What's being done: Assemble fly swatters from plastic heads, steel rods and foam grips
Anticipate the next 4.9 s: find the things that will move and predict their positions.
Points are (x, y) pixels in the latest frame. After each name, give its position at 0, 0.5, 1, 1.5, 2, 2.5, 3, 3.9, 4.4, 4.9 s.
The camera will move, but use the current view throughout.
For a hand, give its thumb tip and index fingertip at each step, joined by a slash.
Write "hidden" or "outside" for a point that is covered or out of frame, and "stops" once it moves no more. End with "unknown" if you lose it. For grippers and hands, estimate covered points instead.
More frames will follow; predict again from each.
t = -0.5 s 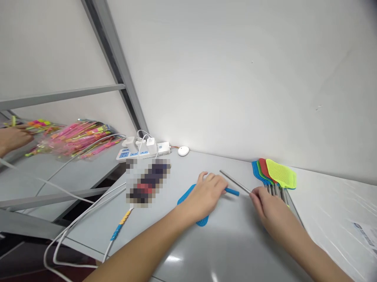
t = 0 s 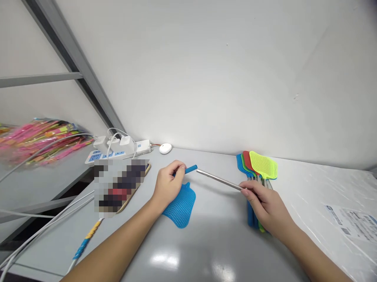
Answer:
blue plastic swatter head: (181, 206) (181, 206) (181, 206) (181, 206) (181, 206) (181, 206) (181, 206) (181, 206) (182, 220) (185, 210)
telescopic steel rod: (221, 180) (220, 183) (224, 196) (217, 202) (216, 207) (218, 211) (217, 207) (196, 176) (197, 181) (187, 169)
blue foam grip: (187, 170) (187, 177) (200, 192) (189, 197) (191, 203) (194, 206) (197, 203) (188, 185) hidden hidden
left hand: (183, 167)/(186, 173) (182, 173)/(184, 178) (195, 187)/(200, 187) (167, 154)/(189, 163) (167, 158)/(195, 170) (169, 163)/(200, 173) (208, 196)/(209, 196) (196, 188)/(187, 184) (196, 190)/(187, 190) (196, 179)/(189, 184)
right hand: (244, 190)/(239, 190) (243, 192)/(237, 192) (239, 197)/(233, 198) (232, 204)/(227, 207) (226, 212)/(224, 217) (224, 214)/(223, 219) (223, 209)/(221, 211) (203, 248)/(195, 226) (202, 245)/(194, 220) (207, 240)/(200, 205)

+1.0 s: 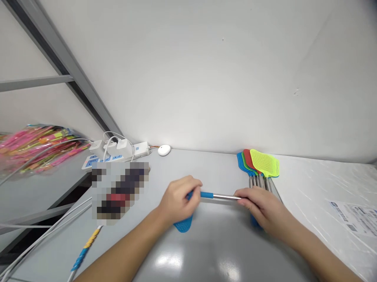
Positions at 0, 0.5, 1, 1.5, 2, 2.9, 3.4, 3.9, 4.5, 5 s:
blue plastic swatter head: (183, 223) (183, 223) (183, 223) (183, 223) (183, 223) (183, 223) (184, 225) (188, 215) (255, 185) (259, 183)
telescopic steel rod: (226, 197) (220, 203) (218, 209) (221, 213) (220, 209) (196, 176) (198, 182) (187, 171) (210, 182) (211, 185)
blue foam grip: (201, 194) (190, 200) (192, 205) (196, 209) (198, 206) (189, 186) hidden hidden (188, 224) hidden
left hand: (196, 189)/(202, 189) (166, 157)/(189, 165) (165, 160)/(195, 172) (168, 165)/(200, 175) (210, 199)/(210, 198) (198, 189)/(188, 185) (198, 191)/(188, 192) (197, 181)/(190, 186) (209, 183)/(216, 202) (206, 190)/(205, 184)
right hand: (242, 197)/(235, 198) (235, 205)/(230, 208) (229, 213)/(228, 219) (227, 216)/(226, 221) (226, 211)/(224, 213) (207, 252)/(197, 229) (206, 249)/(197, 223) (211, 243)/(202, 207) (258, 180)/(249, 177) (261, 174)/(253, 173)

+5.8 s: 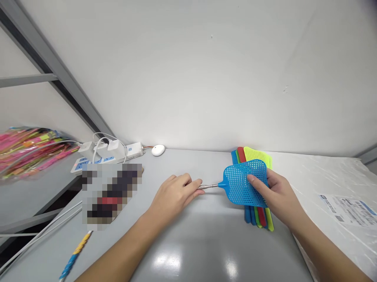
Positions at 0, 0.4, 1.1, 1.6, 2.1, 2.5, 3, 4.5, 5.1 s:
blue plastic swatter head: (246, 183) (246, 185) (243, 185) (243, 191) (243, 193) (239, 192) (188, 136) (172, 165) (193, 176)
telescopic steel rod: (207, 186) (207, 189) (207, 190) (209, 197) (210, 198) (208, 196) (182, 176) (195, 190) (211, 206)
blue foam grip: hidden hidden hidden hidden (159, 207) (158, 203) (177, 209) (216, 215) (240, 250)
left hand: (200, 191)/(199, 185) (202, 195)/(199, 189) (201, 196)/(198, 191) (208, 203)/(198, 203) (209, 203)/(197, 206) (208, 202)/(197, 203) (185, 169)/(190, 183) (182, 167)/(192, 176) (206, 186)/(215, 201)
right hand: (248, 175)/(246, 179) (246, 179)/(246, 181) (246, 185)/(238, 176) (240, 192)/(237, 194) (236, 192)/(233, 193) (234, 191)/(232, 190) (238, 190)/(229, 181) (211, 208)/(210, 223) (213, 205)/(213, 222)

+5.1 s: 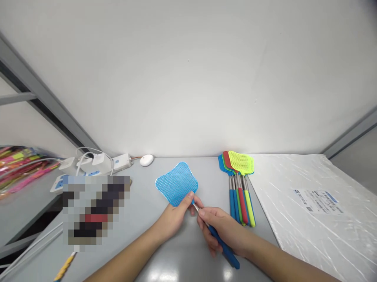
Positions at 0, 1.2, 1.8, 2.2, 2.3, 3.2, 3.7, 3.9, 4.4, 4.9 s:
blue plastic swatter head: (177, 184) (174, 168) (146, 160) (124, 155) (132, 162) (130, 160) (93, 152) (61, 152) outside outside
telescopic steel rod: (199, 210) (203, 207) (186, 196) (173, 195) (177, 198) (180, 198) (176, 192) (168, 187) (176, 183) (170, 211)
blue foam grip: (224, 248) (248, 273) (236, 247) (240, 250) (241, 254) (240, 255) (250, 242) (261, 239) (293, 231) (330, 221)
left hand: (193, 192)/(202, 205) (199, 194)/(203, 205) (170, 173)/(175, 180) (143, 164)/(147, 168) (147, 169)/(153, 174) (201, 204)/(188, 220) (179, 183)/(170, 200) (155, 170)/(144, 189) (132, 164)/(123, 186) (190, 204)/(190, 229)
right hand: (200, 209)/(201, 225) (201, 205)/(202, 225) (195, 205)/(205, 222) (194, 213)/(209, 234) (193, 214)/(208, 236) (200, 216)/(211, 233) (203, 211)/(218, 227) (214, 210)/(230, 221) (266, 208)/(280, 214) (249, 213)/(257, 219)

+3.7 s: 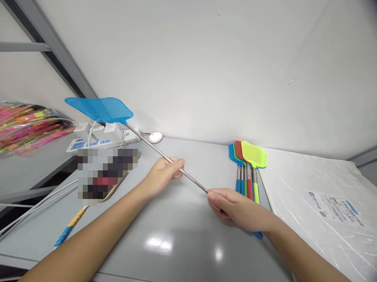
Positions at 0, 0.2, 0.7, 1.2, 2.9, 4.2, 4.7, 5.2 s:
blue plastic swatter head: (101, 110) (67, 101) outside outside (111, 158) (140, 153) (149, 164) (135, 149)
telescopic steel rod: (183, 171) (175, 164) (184, 161) (174, 187) (223, 185) (232, 165) (217, 179) (222, 173)
blue foam grip: (258, 234) (272, 234) (315, 233) (373, 232) hidden hidden (326, 198) (322, 198)
left hand: (187, 162)/(176, 177) (163, 145)/(150, 161) (141, 132)/(130, 154) (197, 184)/(193, 208) (184, 164)/(180, 188) (154, 152)/(166, 153) (168, 160)/(182, 167) (152, 150)/(166, 155)
right hand: (208, 194)/(222, 212) (220, 195)/(236, 210) (276, 205)/(291, 213) (258, 206)/(265, 214) (279, 200)/(294, 210) (243, 171)/(251, 174) (223, 182)/(232, 188) (226, 177)/(230, 178)

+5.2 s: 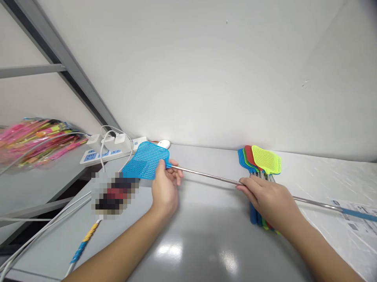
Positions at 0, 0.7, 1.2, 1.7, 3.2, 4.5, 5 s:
blue plastic swatter head: (146, 161) (130, 159) (155, 164) (124, 157) (142, 157) (191, 144) (215, 145)
telescopic steel rod: (236, 183) (230, 171) (226, 180) (206, 167) (187, 172) (202, 175) (215, 181)
blue foam grip: (361, 215) (347, 188) (325, 206) (272, 178) (230, 188) (215, 215) (217, 228)
left hand: (163, 160)/(176, 165) (150, 156)/(163, 156) (173, 163)/(186, 166) (142, 154)/(157, 153) (161, 159)/(177, 159) (203, 177)/(215, 188) (220, 188)/(212, 206)
right hand: (241, 187)/(244, 187) (261, 180)/(262, 179) (244, 187)/(245, 185) (260, 181)/(266, 179) (239, 196)/(240, 198) (219, 221)/(229, 240) (214, 227)/(227, 228)

